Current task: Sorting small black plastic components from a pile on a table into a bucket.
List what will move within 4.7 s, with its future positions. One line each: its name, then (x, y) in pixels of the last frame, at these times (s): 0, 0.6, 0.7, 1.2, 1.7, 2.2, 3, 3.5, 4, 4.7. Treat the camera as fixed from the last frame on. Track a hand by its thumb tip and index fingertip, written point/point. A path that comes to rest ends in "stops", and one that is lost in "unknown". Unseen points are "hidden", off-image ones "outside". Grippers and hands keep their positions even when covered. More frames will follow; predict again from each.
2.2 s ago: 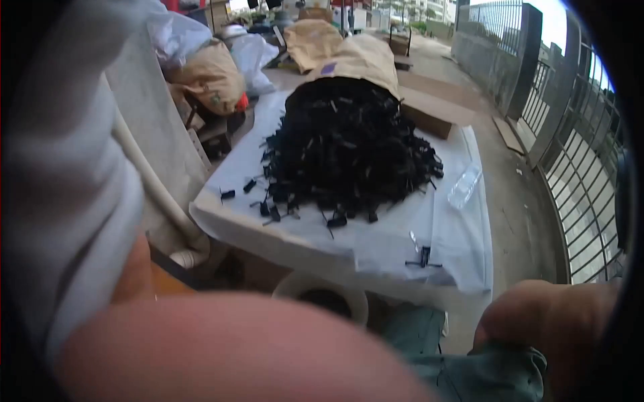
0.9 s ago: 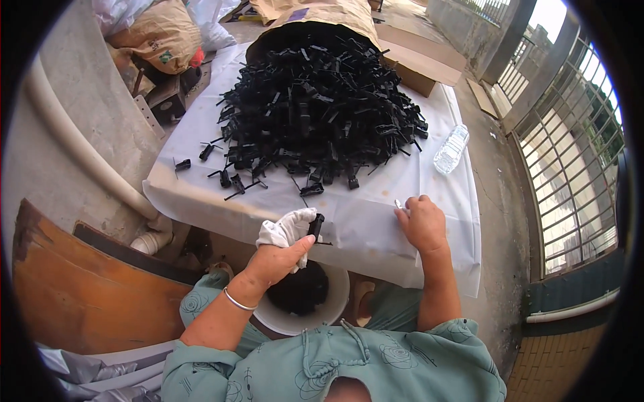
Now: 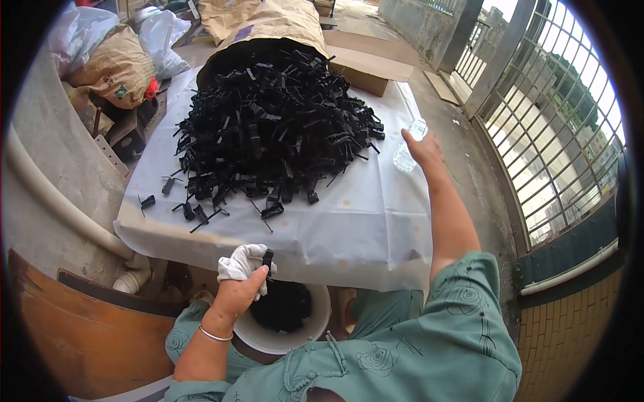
clear plastic water bottle: (410, 147) (418, 197) (414, 200) (403, 217) stops
black plastic component: (268, 260) (260, 268) (253, 268) (223, 268) (235, 275) (233, 280) (211, 279) (221, 282) (229, 287) hidden
black plastic component: (272, 210) (272, 210) (272, 210) (272, 210) (272, 210) (272, 210) (272, 210) (272, 210) (272, 210) (251, 252)
left hand: (267, 268)/(263, 252) (259, 270)/(259, 254) (256, 268)/(252, 253) (234, 267)/(229, 252) (245, 277)/(242, 262) (242, 283)/(239, 266) (223, 282)/(224, 268) (234, 285)/(234, 268) (238, 297)/(239, 283) (235, 266)/(227, 247)
right hand: (408, 133)/(428, 137) (419, 206)/(439, 188) (413, 187)/(414, 173) (244, 295)/(238, 272) (253, 276)/(257, 277) (245, 276)/(254, 285) (249, 287)/(248, 282) (240, 279)/(247, 282) (237, 287)/(246, 293) (248, 283)/(251, 281)

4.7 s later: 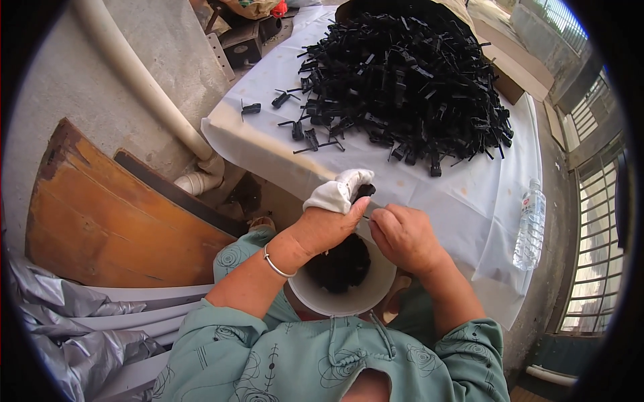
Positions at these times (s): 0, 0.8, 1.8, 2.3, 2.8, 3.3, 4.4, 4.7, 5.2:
small metal trimming blade: (376, 205) hidden hidden hidden hidden (387, 199) (369, 216) hidden hidden
black plastic component: (365, 191) (361, 205) (358, 209) hidden hidden hidden hidden hidden hidden
black plastic component: (435, 168) (435, 168) (435, 168) (428, 167) (405, 197) (377, 217) (347, 188) (360, 208) (347, 208)
left hand: (368, 195)/(367, 168) (362, 215)/(363, 195) (360, 220)/(369, 203) (359, 214)/(363, 197) (368, 194)/(381, 196) (377, 218)/(385, 200) (354, 197)/(355, 176) (364, 223)/(375, 194) (346, 224)/(352, 207)
right hand: (373, 223)/(380, 221) (364, 205)/(361, 221) (365, 214)/(369, 226) (420, 173)/(436, 170) (409, 212)/(407, 195) (380, 204)/(392, 206) (369, 220)/(370, 215) (367, 214)/(373, 220) (347, 213)/(357, 223)

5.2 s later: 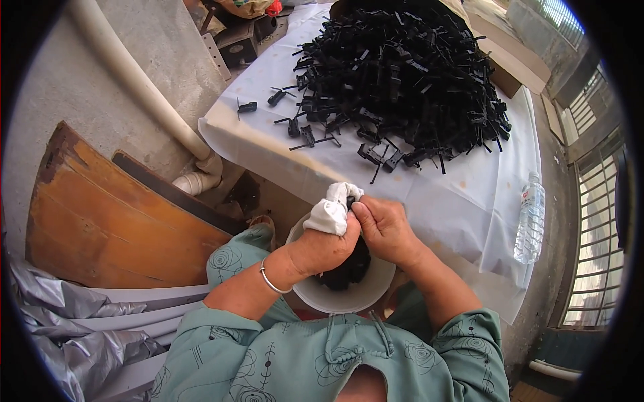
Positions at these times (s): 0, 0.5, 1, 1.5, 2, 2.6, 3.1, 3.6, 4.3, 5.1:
small metal trimming blade: hidden hidden (360, 200) hidden hidden (362, 190) (379, 211) (373, 201) hidden hidden
black plastic component: (369, 155) (363, 163) (348, 182) (355, 189) (351, 194) (341, 180) (349, 189) (356, 196) hidden hidden
black plastic component: hidden hidden hidden hidden hidden hidden hidden (412, 158) (412, 158) (395, 172)
left hand: (350, 217)/(356, 200) (342, 192)/(343, 171) (348, 186)/(349, 175) (355, 203)/(357, 184) (352, 203)/(353, 181) (347, 189)/(345, 166) (346, 194)/(359, 171) (362, 209)/(371, 192) (356, 220)/(362, 203) (366, 186)/(370, 176)
right hand: (352, 206)/(362, 217) (366, 168)/(375, 165) (359, 210)/(369, 207) (360, 196)/(364, 204) (355, 191)/(349, 209) (359, 204)/(363, 203) (375, 220)/(378, 214) (370, 205)/(377, 214) (417, 163)/(424, 171) (397, 185)/(403, 184)

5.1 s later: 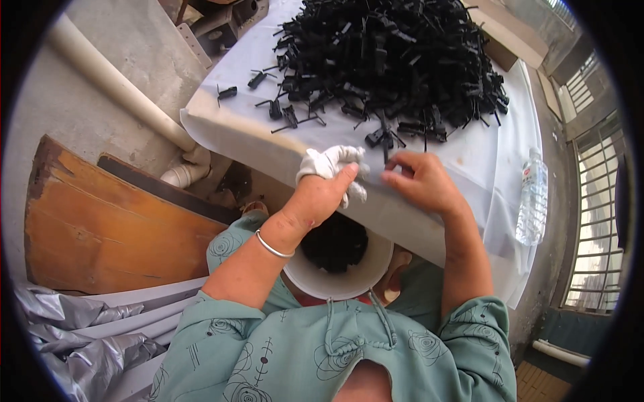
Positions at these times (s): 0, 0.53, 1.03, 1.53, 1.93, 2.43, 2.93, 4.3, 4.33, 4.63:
black plastic component: (387, 144) (375, 137) (367, 163) (357, 167) (340, 149) (352, 164) hidden hidden hidden hidden
black plastic component: hidden hidden (410, 120) (410, 120) (410, 120) (410, 120) (410, 120) (369, 167) (366, 164) (361, 169)
left hand: (356, 160)/(361, 149) (348, 147)/(354, 142) (363, 163)/(368, 146) (357, 172)/(361, 151) (350, 156)/(349, 134) (358, 176)/(368, 156) (355, 183)/(359, 171) (366, 181)/(372, 157) (366, 179)/(371, 155) (365, 177)/(366, 154)
right hand: (391, 158)/(398, 156) (386, 150)/(384, 135) (369, 157)/(381, 161) (362, 163)/(363, 178) (369, 180)/(370, 175) (366, 170)/(374, 181) (400, 144)/(410, 148) (376, 168)/(389, 172) (379, 167)/(389, 173) (367, 170)/(373, 181)

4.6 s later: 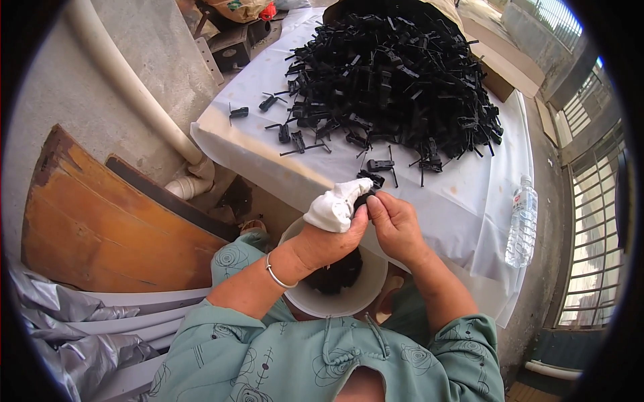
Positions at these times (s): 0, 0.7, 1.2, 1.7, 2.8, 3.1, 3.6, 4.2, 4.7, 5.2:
black plastic component: (379, 165) (379, 165) (379, 165) (379, 165) (379, 165) (379, 165) (379, 165) (379, 165) (360, 196) hidden
black plastic component: (371, 178) (371, 178) (371, 178) (366, 203) (363, 202) (362, 201) (365, 205) (357, 215) hidden hidden
left hand: (365, 208)/(367, 188) (361, 213)/(374, 195) (359, 217)/(361, 208) (358, 203)/(369, 183) (363, 210)/(366, 189) (360, 212)/(360, 185) (364, 215)/(374, 200) (359, 220)/(358, 210) (361, 195)/(356, 176) (373, 210)/(377, 197)
right hand: (366, 202)/(371, 212) (367, 210)/(376, 205) (360, 208)/(365, 216) (375, 210)/(375, 194) (367, 204)/(372, 215) (367, 202)/(364, 215) (370, 208)/(378, 206) (378, 198)/(387, 208) (370, 213)/(378, 223) (365, 214)/(374, 215)

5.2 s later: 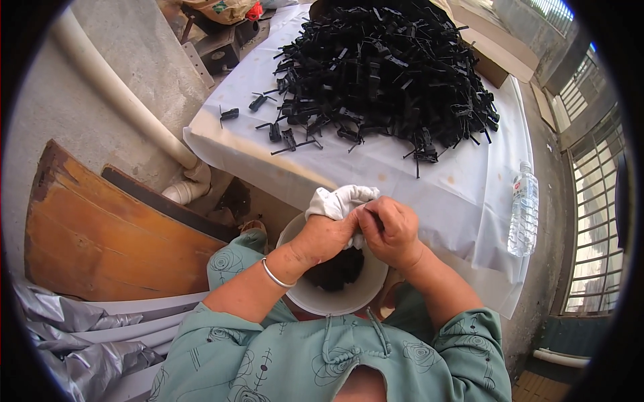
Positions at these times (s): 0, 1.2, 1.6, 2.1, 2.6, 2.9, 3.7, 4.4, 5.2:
black plastic component: hidden (341, 183) (359, 199) (358, 207) hidden hidden hidden hidden hidden
black plastic component: (426, 156) (426, 156) (426, 156) (426, 156) (396, 179) (372, 202) (359, 199) (358, 200) (351, 214)
left hand: (367, 204)/(370, 190) (348, 192)/(350, 170) (360, 211)/(370, 190) (357, 213)/(364, 196) (354, 199)/(365, 187) (367, 212)/(373, 191) (357, 206)/(360, 184) (361, 208)/(371, 189) (354, 224)/(359, 203)
right hand: (359, 209)/(368, 210) (363, 211)/(368, 207) (362, 211)/(372, 215) (371, 202)/(378, 212) (401, 190)/(406, 173) (377, 214)/(382, 193) (362, 200)/(369, 212) (365, 210)/(371, 196) (374, 190)/(378, 199)

